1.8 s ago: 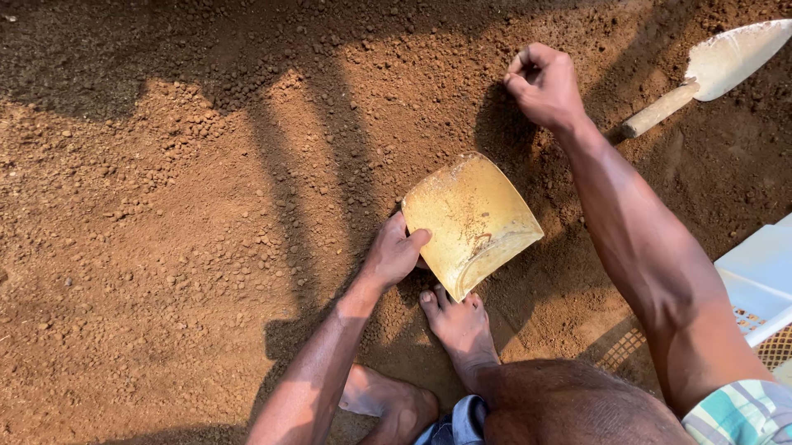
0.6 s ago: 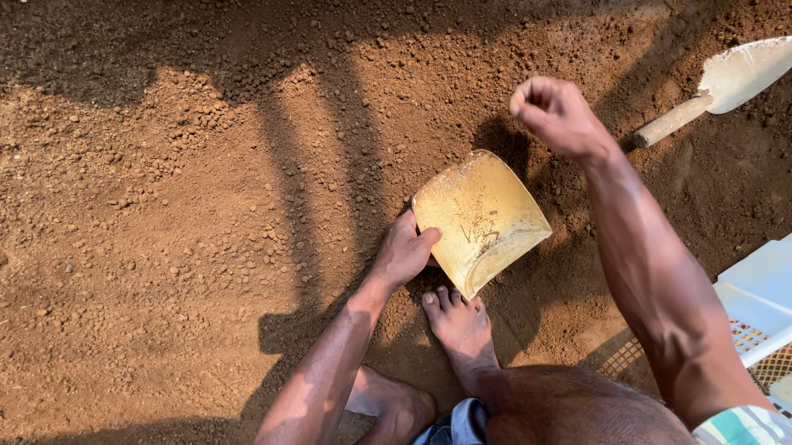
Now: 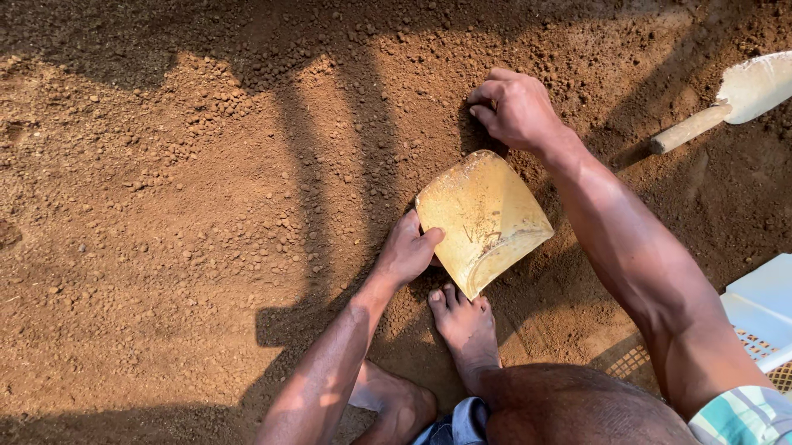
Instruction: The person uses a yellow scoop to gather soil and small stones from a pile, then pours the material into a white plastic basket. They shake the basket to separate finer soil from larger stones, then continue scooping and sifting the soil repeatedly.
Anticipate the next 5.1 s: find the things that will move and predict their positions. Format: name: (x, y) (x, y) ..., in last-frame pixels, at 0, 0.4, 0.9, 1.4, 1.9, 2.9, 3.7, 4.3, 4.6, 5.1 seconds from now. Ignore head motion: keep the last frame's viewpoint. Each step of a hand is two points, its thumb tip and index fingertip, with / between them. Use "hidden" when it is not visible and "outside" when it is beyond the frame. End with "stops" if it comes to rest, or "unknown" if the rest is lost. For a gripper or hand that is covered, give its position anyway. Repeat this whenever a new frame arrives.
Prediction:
yellow plastic scoop: (483, 221) (487, 224) (484, 224) (485, 221) (484, 218) (486, 219) (492, 227) (480, 234) (476, 236) (489, 208)
right hand: (476, 109)/(475, 102) (478, 110)/(477, 108) (501, 153)/(493, 153) (475, 102)/(467, 97) (492, 172)/(492, 176) (426, 86)/(427, 83) (461, 178)/(457, 177) (365, 151)/(366, 145) (379, 150)/(381, 151) (485, 66)/(475, 71)

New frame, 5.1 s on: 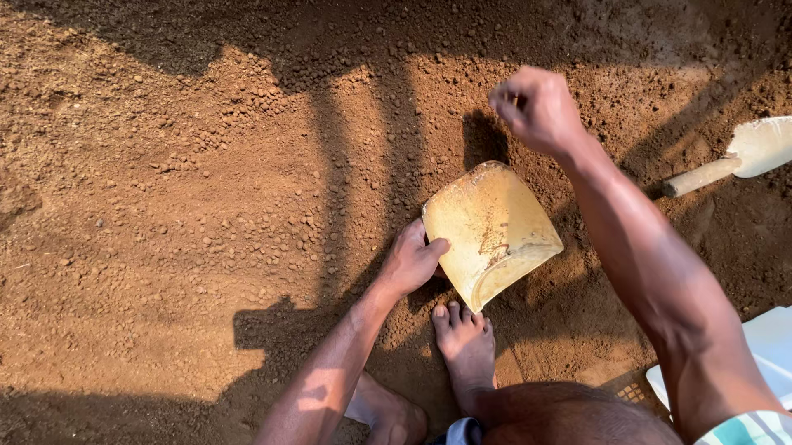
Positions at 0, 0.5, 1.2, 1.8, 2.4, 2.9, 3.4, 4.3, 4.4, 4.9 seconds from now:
yellow plastic scoop: (491, 232) (492, 223) (491, 218) (497, 242) (500, 249) (496, 258) (508, 287) (508, 274) stops
left hand: (444, 241)/(447, 228) (443, 234)/(447, 217) (445, 228)/(448, 217) (454, 246)/(456, 233) (456, 252)/(461, 241) (462, 257)/(467, 242) (469, 282)/(479, 267) (467, 275)/(473, 256) stops
right hand: (504, 98)/(494, 101) (474, 32)/(463, 26) (506, 89)/(505, 94) (578, 99)/(574, 93) (513, 102)/(510, 105) (518, 230)/(513, 228) (582, 169)/(587, 161) (532, 128)/(522, 120) (529, 126)/(521, 118) (518, 118)/(522, 118)

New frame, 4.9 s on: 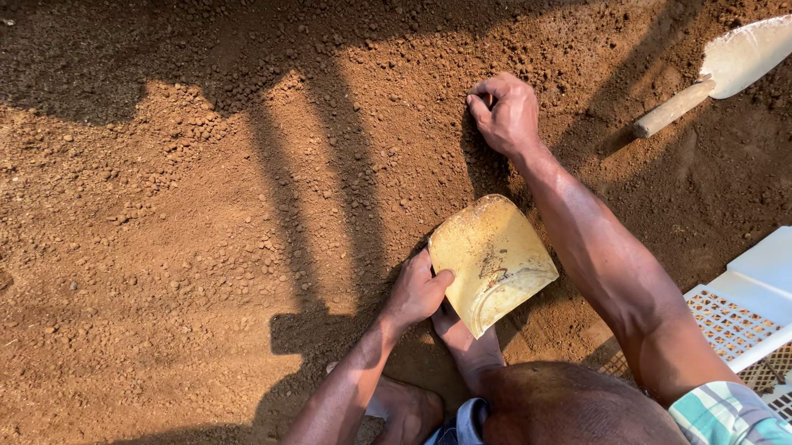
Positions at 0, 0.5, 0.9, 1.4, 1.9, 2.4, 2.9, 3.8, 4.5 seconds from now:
yellow plastic scoop: (491, 262) (485, 242) (477, 232) (473, 232) (468, 223) (462, 218) (484, 198) outside outside
left hand: (449, 270)/(453, 247) (441, 257)/(442, 241) (435, 248)/(437, 233) (432, 246)/(431, 234) (432, 239)/(432, 224) (430, 236)/(431, 222) (447, 229)/(445, 206) (589, 429)/(584, 386) (617, 422)/(601, 390)
right hand: (472, 96)/(476, 95) (502, 107)/(500, 112) (503, 126)/(500, 126) (501, 147)/(496, 147) (483, 175)/(488, 167) (489, 181)/(485, 170) (567, 192)/(590, 167) outside outside

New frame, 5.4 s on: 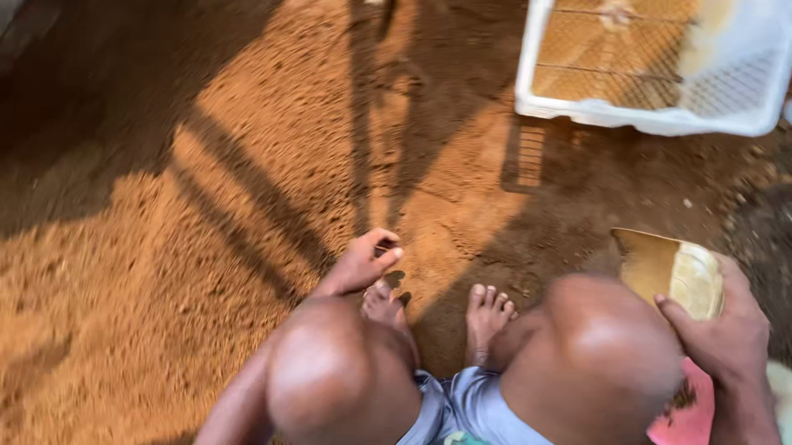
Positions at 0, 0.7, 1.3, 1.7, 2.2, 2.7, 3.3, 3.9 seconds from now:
yellow plastic scoop: (668, 274) (387, 155) (395, 128) (340, 165) stops
left hand: (398, 253)/(394, 241) (310, 253)/(314, 248) (269, 248)/(272, 246) (279, 246)/(283, 242) (278, 229)/(284, 224) (286, 232)/(292, 229) stops
right hand: (659, 298)/(704, 262) (473, 135)/(466, 112) (477, 110)/(478, 95) (429, 69)/(428, 62) (310, 106)/(309, 114) (320, 111)/(316, 111) (323, 111)/(324, 110) (333, 117)/(331, 117)

